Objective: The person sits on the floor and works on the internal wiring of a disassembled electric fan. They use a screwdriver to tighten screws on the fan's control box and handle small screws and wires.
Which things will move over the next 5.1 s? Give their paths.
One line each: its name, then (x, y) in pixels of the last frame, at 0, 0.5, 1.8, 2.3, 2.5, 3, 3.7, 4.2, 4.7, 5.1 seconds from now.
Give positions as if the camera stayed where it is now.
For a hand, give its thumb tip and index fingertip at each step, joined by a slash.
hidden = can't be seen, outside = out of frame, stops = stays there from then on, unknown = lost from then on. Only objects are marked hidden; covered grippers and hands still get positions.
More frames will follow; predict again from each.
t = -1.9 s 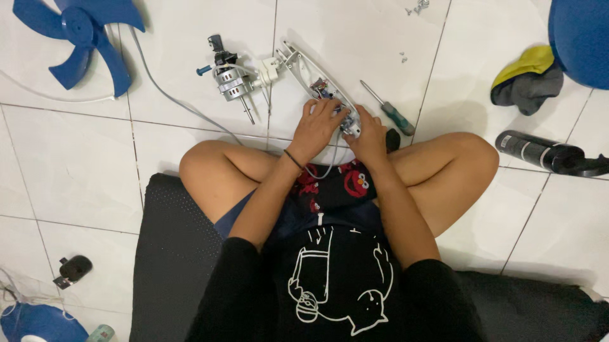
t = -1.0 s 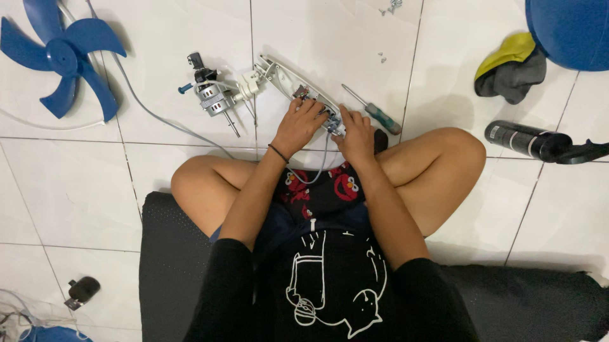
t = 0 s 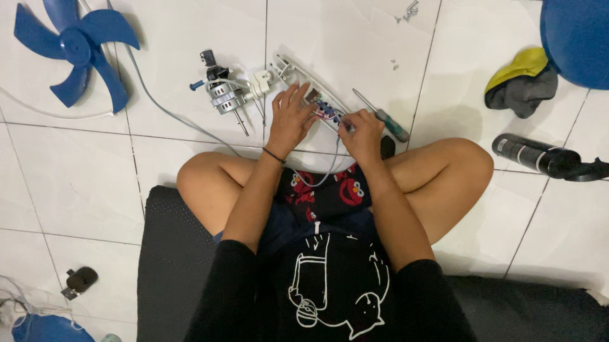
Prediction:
left hand: (317, 119)/(316, 107) (317, 122)/(315, 115) (336, 137)/(336, 130) (331, 131)/(334, 127) (331, 135)/(337, 127) (336, 135)/(337, 130) (327, 133)/(335, 127) (326, 131)/(335, 125) (344, 146)/(344, 144) (334, 140)/(336, 132)

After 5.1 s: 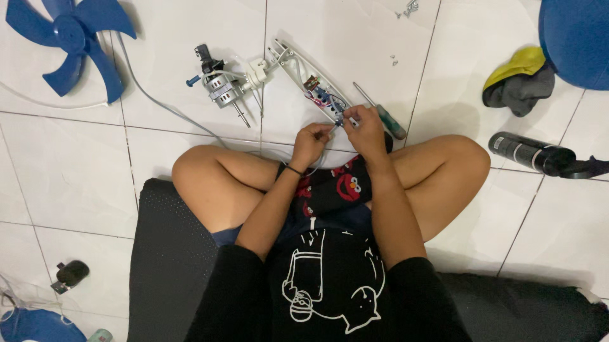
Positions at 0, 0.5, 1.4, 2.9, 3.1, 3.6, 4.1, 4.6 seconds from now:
grey power cord: (200, 125) (200, 127) (197, 128) (193, 136) stops
left hand: (330, 136)/(332, 127) (330, 134)/(330, 129) (333, 127)/(331, 117) (331, 127)/(326, 116) (332, 126)/(326, 116) (324, 113)/(317, 107) (325, 109)/(317, 107) (336, 127)/(329, 117)
right hand: (346, 121)/(349, 113) (344, 120)/(348, 112) (337, 121)/(338, 114) (341, 121)/(336, 113) (336, 125)/(328, 115) (340, 127)/(328, 111) (343, 120)/(347, 110) (347, 119)/(354, 107)

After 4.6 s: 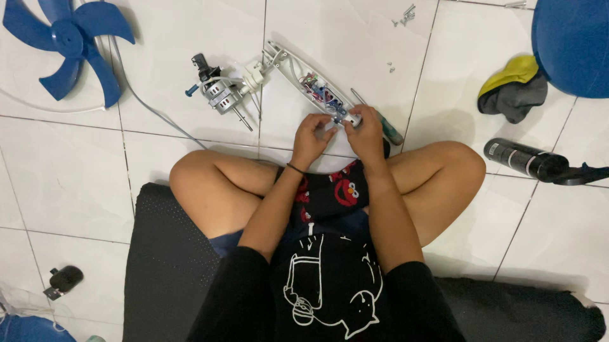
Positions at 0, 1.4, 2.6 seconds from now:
left hand: (335, 131)/(329, 121) (332, 121)/(327, 121) (331, 129)/(321, 105)

